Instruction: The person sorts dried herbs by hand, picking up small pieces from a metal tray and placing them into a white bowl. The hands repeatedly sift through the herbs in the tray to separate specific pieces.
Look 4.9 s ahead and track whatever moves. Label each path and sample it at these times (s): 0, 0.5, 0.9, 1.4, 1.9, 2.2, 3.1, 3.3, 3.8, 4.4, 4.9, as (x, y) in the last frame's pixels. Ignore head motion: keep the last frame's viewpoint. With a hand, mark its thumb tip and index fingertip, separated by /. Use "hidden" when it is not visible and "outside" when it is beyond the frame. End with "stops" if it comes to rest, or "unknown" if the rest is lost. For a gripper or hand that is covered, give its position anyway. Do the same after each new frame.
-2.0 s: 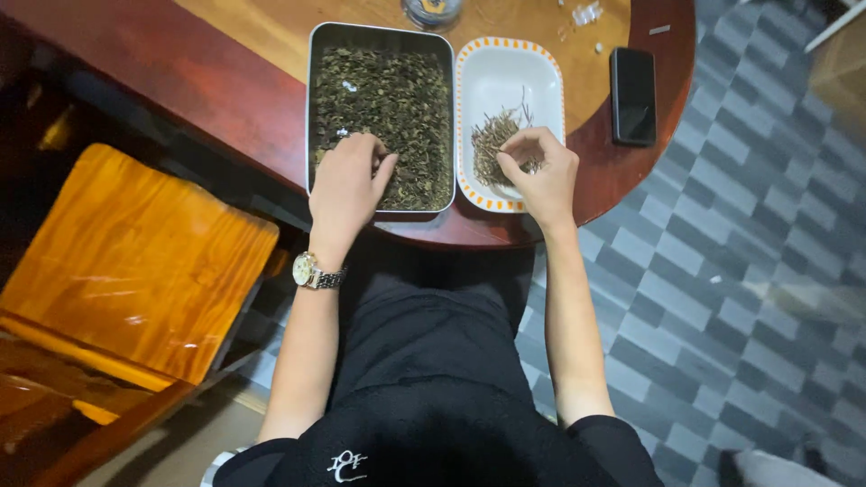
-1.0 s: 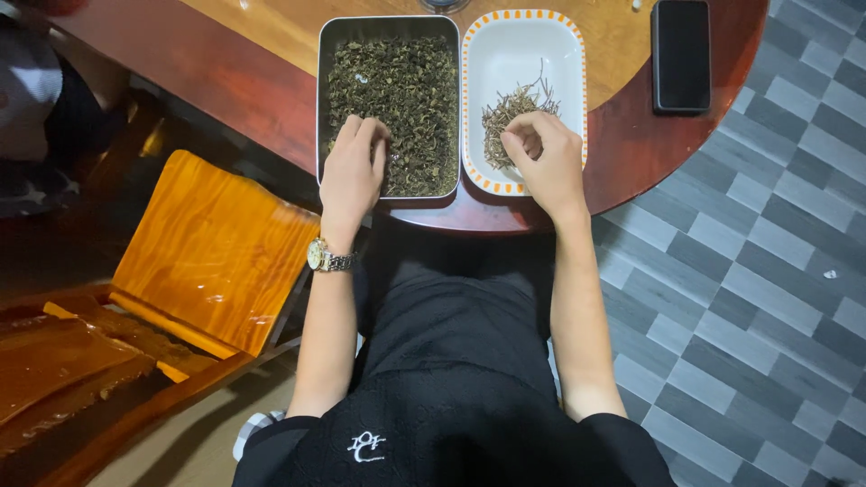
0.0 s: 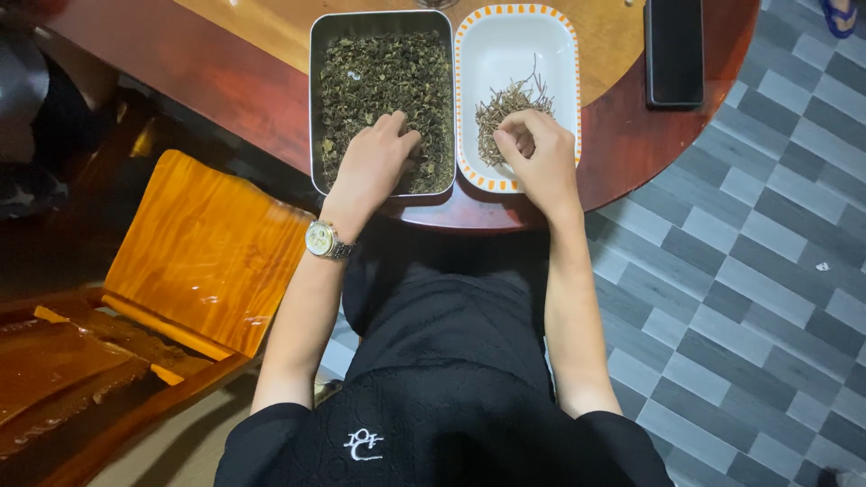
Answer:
left hand: (405, 167)/(410, 151) (407, 163)/(403, 150) (405, 152)/(401, 145) (420, 147)/(418, 139) (409, 140)/(406, 135) (416, 139)/(411, 139) (490, 145)/(490, 141) (473, 146)/(473, 147) (378, 150)/(368, 139) (439, 166)/(434, 155) (434, 155)/(424, 150)

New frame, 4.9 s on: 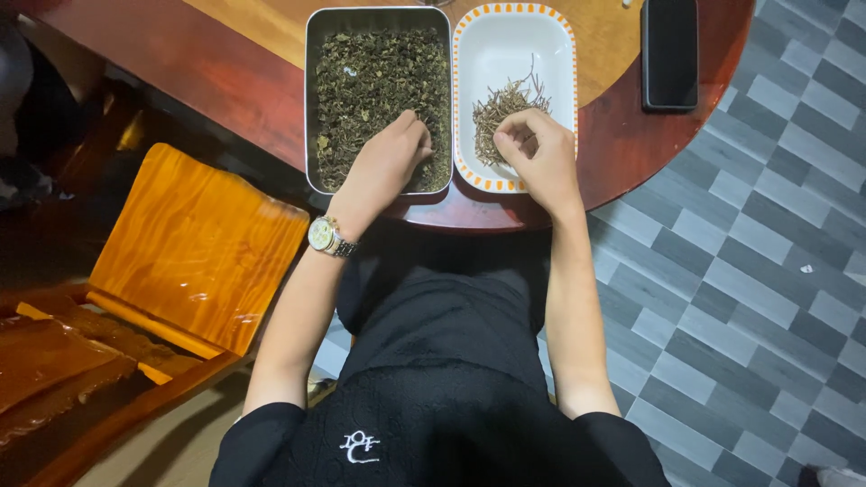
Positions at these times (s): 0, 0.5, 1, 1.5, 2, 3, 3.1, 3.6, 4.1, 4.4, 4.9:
left hand: (431, 153)/(421, 148) (462, 147)/(456, 146) (494, 140)/(485, 136) (427, 131)/(435, 82) (386, 117)/(381, 106) (384, 57)/(384, 36) (382, 66)/(383, 48) (378, 111)/(373, 93) (403, 135)/(417, 84) (383, 101)/(405, 85) (395, 144)/(356, 105)

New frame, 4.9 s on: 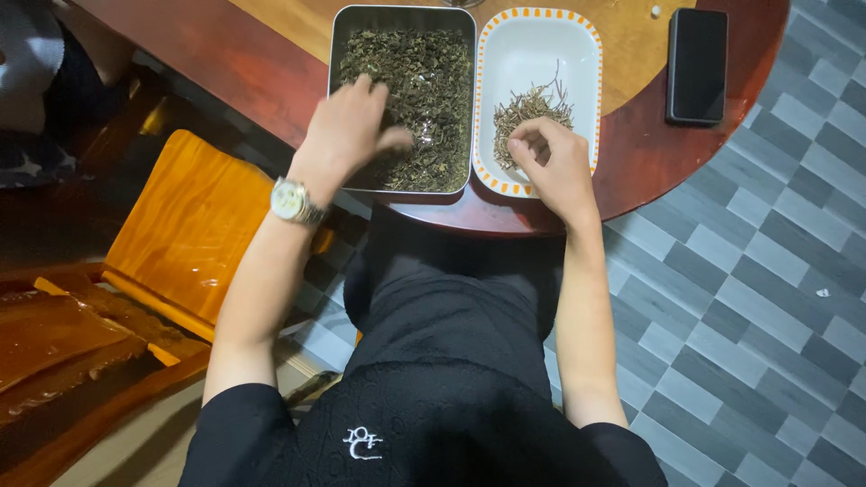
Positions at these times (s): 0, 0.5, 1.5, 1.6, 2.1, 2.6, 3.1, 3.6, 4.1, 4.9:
left hand: (416, 143)/(380, 102) (392, 154)/(403, 109) (422, 167)/(434, 105) (425, 169)/(432, 114) (413, 90)/(415, 44) (380, 160)/(367, 132) (387, 129)/(371, 120) (387, 93)/(367, 108) (363, 115)/(358, 112) (354, 177)/(348, 170)

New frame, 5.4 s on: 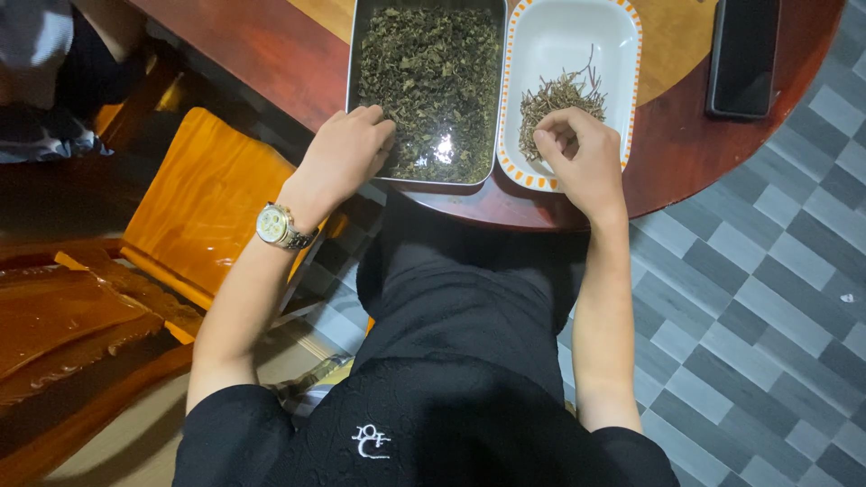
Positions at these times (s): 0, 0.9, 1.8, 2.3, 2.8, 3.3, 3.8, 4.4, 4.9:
left hand: (379, 153)/(382, 148) (392, 160)/(387, 147) (513, 137)/(518, 132) (472, 131)/(460, 126) (389, 133)/(383, 116) (423, 141)/(408, 118) (429, 109)/(431, 101) (453, 151)/(448, 139) (442, 139)/(436, 135)
right hand: (537, 131)/(537, 129) (538, 133)/(540, 129) (532, 133)/(533, 135) (537, 134)/(541, 137) (535, 142)/(542, 140) (537, 142)/(550, 150) (540, 140)/(546, 141) stops

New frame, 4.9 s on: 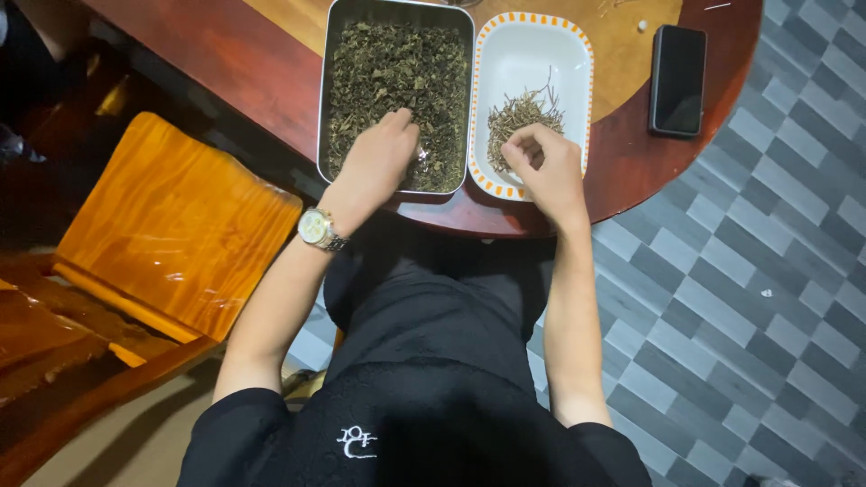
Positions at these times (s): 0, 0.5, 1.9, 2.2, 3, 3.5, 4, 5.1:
left hand: (413, 149)/(407, 145) (402, 151)/(409, 107) (405, 143)/(409, 124) (406, 140)/(407, 134) (402, 141)/(391, 135) (402, 140)/(392, 133) (394, 145)/(390, 126) (382, 133)/(381, 105)
right hand: (503, 147)/(508, 147) (508, 147)/(507, 153) (474, 176)/(480, 171) (427, 117)/(429, 105) (396, 84)/(389, 55) (404, 107)/(394, 99) (391, 110)/(378, 98) (400, 126)/(397, 112)

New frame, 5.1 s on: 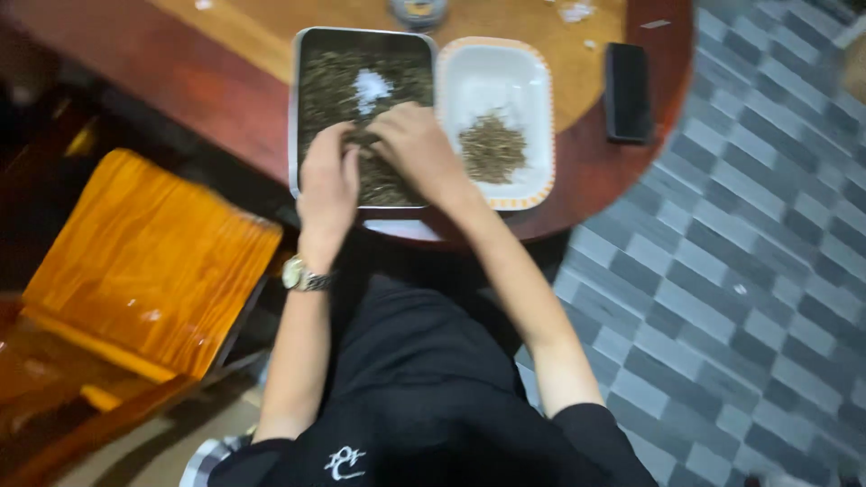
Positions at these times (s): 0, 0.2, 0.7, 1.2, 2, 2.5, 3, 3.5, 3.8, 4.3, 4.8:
left hand: (355, 151)/(352, 124) (346, 144)/(347, 127) (361, 153)/(356, 149) (358, 152)/(351, 143) (372, 166)/(364, 162) (366, 159)/(360, 153) (380, 151)/(372, 151) (373, 156)/(370, 151) (371, 145)/(366, 154) (376, 185)/(366, 177) (387, 164)/(374, 166)
right hand: (373, 145)/(369, 131) (391, 134)/(377, 109) (386, 150)/(381, 134) (385, 158)/(389, 153) (388, 152)/(396, 157) (401, 154)/(404, 151) (392, 152)/(397, 151) (408, 150)/(410, 149) (508, 148)/(508, 154) (505, 160)/(512, 171) (400, 173)/(408, 163)

